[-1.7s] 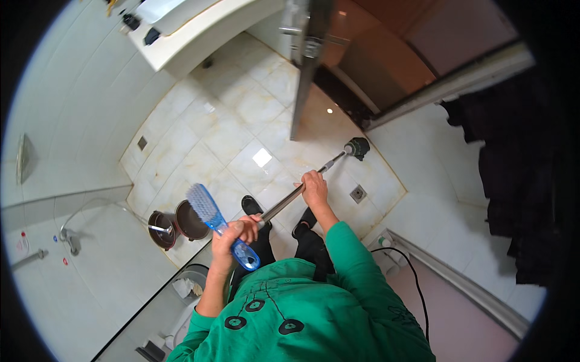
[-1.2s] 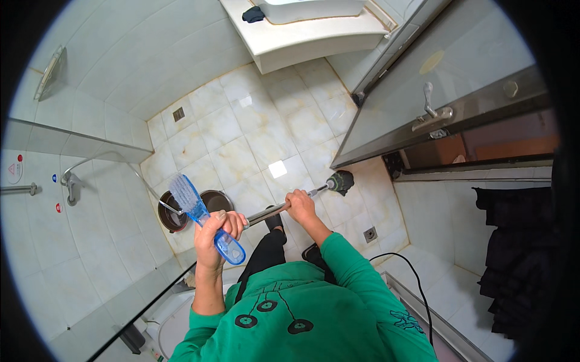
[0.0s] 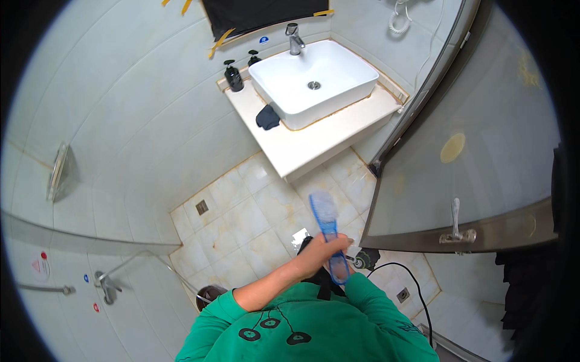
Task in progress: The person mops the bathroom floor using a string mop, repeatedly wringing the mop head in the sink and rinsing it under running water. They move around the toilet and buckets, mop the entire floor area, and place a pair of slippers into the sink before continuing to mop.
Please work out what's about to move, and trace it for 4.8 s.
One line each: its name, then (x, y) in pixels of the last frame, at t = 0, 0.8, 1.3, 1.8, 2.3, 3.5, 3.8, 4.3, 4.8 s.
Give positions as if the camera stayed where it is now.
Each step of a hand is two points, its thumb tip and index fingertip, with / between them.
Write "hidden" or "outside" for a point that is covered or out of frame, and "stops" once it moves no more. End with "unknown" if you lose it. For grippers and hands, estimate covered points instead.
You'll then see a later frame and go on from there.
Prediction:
grey and green string mop with metal handle: (361, 261) (353, 261) (342, 272) (342, 310) (336, 290) (393, 168) (357, 139) (315, 115) (324, 139)
blue scrub brush: (330, 235) (349, 217) (312, 229) (317, 172) (276, 149) (283, 146) (281, 136) (274, 135) (274, 135)
left hand: (349, 238)/(343, 251) (349, 240)/(337, 242) (304, 251)/(296, 257) (308, 184)/(308, 185) (271, 159)/(270, 154) (276, 154)/(275, 149) (275, 138)/(275, 133) (320, 121)/(324, 126) (333, 162)/(335, 164)
right hand: (325, 261)/(328, 257) (341, 248)/(348, 249) (324, 263)/(330, 265) (339, 318)/(338, 320) (322, 317)/(321, 319) (331, 320)/(340, 306) (317, 290)/(327, 277) (301, 278)/(307, 269) (376, 147)/(372, 160)

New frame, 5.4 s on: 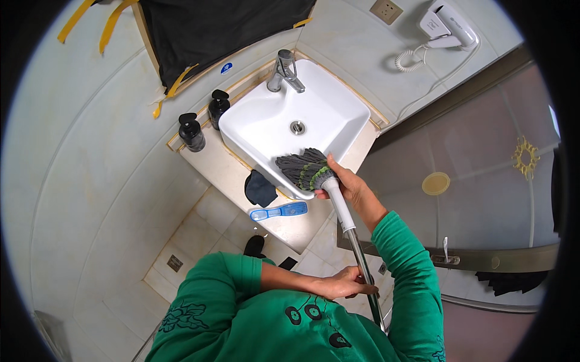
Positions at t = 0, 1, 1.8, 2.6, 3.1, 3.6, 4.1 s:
grey and green string mop with metal handle: (345, 222) (349, 205) (312, 150) (329, 198) (323, 207) (329, 205) (321, 208)
left hand: (375, 290)/(372, 288) (282, 133)/(316, 123) (315, 132)/(314, 115) (291, 127)/(295, 122) (267, 125)/(311, 108) (301, 123)/(311, 109) (314, 120)/(322, 112)
right hand: (328, 156)/(317, 175) (360, 160)/(333, 154) (293, 165)/(306, 161) (317, 154)/(310, 165) (323, 167)/(305, 174) (341, 166)/(313, 168) (310, 177)/(306, 174)

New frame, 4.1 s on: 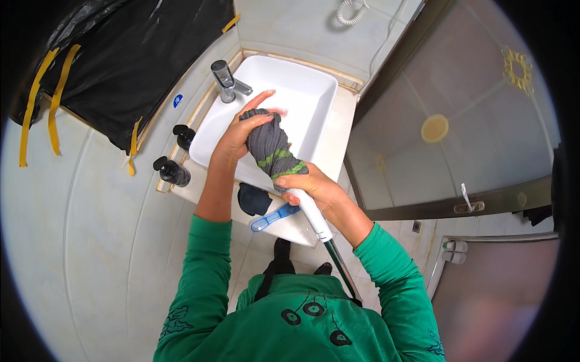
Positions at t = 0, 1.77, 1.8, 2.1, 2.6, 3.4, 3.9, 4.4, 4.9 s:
grey and green string mop with metal handle: (306, 205) (276, 163) (275, 163) (274, 170) (327, 184) (416, 242) (407, 273) (410, 284) (409, 278)
frosted glass door with metal frame: (449, 127) (449, 127) (449, 127) (449, 127) (449, 127) (449, 127) (449, 127) (449, 123) (453, 147)
left hand: (268, 118)/(275, 106) (277, 139)/(276, 138) (276, 137)/(276, 137) (264, 158)/(267, 138) (305, 182)/(308, 176) (354, 176)/(353, 178) (429, 243)/(437, 244) (447, 208)/(451, 205) (427, 262)/(434, 264)
right hand: (279, 180)/(278, 176) (275, 180)/(288, 163) (276, 180)/(289, 162) (285, 192)/(298, 169) (325, 202)/(346, 179) (411, 241)/(424, 235) (402, 274)/(413, 276) (405, 285)/(413, 288) (403, 282)/(413, 283)

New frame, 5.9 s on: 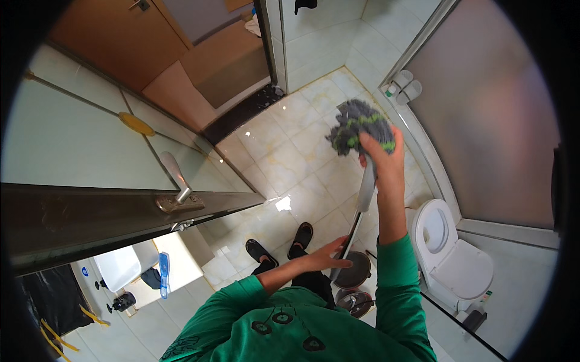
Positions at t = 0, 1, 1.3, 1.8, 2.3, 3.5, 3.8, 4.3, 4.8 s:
grey and green string mop with metal handle: (365, 190) (288, 166) (333, 156) (349, 169) (362, 182) (283, 217) (309, 230) (353, 256) (331, 204)
left hand: (349, 264)/(352, 236) (293, 151)/(287, 152) (302, 195)/(305, 186) (310, 256)/(313, 250) (295, 248)/(298, 238) (195, 313)/(194, 286) (193, 296)/(197, 269) (308, 266)/(310, 262) (280, 233)/(275, 232)
right hand: (365, 137)/(378, 126) (312, 249)/(318, 248) (327, 198)/(331, 201) (333, 210)/(335, 212) (346, 207)/(344, 210) (257, 223)/(256, 225) (287, 229)/(288, 232) (344, 251)/(340, 251) (308, 197)/(301, 199)

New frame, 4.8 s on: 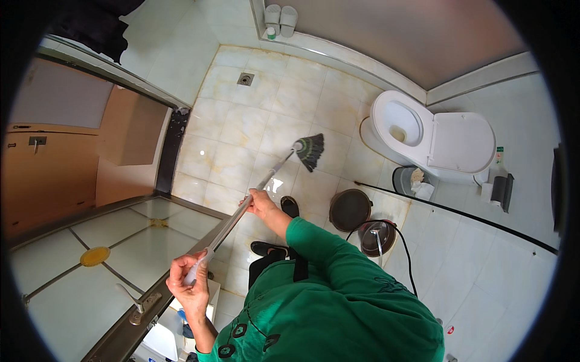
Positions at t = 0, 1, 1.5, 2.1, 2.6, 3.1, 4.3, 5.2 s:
grey and green string mop with metal handle: (258, 188) (289, 194) (226, 147) (185, 92) (284, 100) (347, 76) (341, 47) (404, 79)
left hand: (204, 261)/(198, 263) (236, 226)/(234, 210) (160, 186)/(162, 175) (77, 150)/(85, 151) (194, 99)/(210, 102) (292, 57)/(301, 56) (272, 4)/(281, 6) (391, 36)/(395, 40)
right hand: (249, 188)/(246, 193) (290, 189)/(290, 191) (230, 151)/(229, 153) (204, 101)/(201, 107) (266, 117)/(264, 120) (327, 91)/(325, 93) (318, 63)/(316, 64) (397, 99)/(396, 98)

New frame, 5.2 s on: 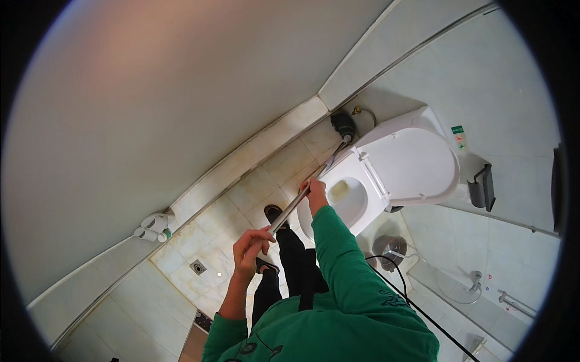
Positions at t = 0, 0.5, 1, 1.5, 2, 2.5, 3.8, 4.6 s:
grey and green string mop with metal handle: (304, 193) (260, 210) (260, 214) (298, 197) (261, 210) (301, 174) (177, 342) (200, 314)
left hand: (257, 244)/(263, 235) (186, 281)/(194, 266) (178, 291)/(184, 284) (252, 249)/(260, 243) (191, 301)/(199, 298) (253, 230)/(263, 225) outside outside
right hand: (308, 176)/(307, 179) (257, 201)/(253, 206) (256, 211)/(256, 215) (297, 180)/(297, 187) (253, 211)/(252, 217) (301, 160)/(300, 165) (181, 331)/(185, 333) (198, 286)/(200, 289)

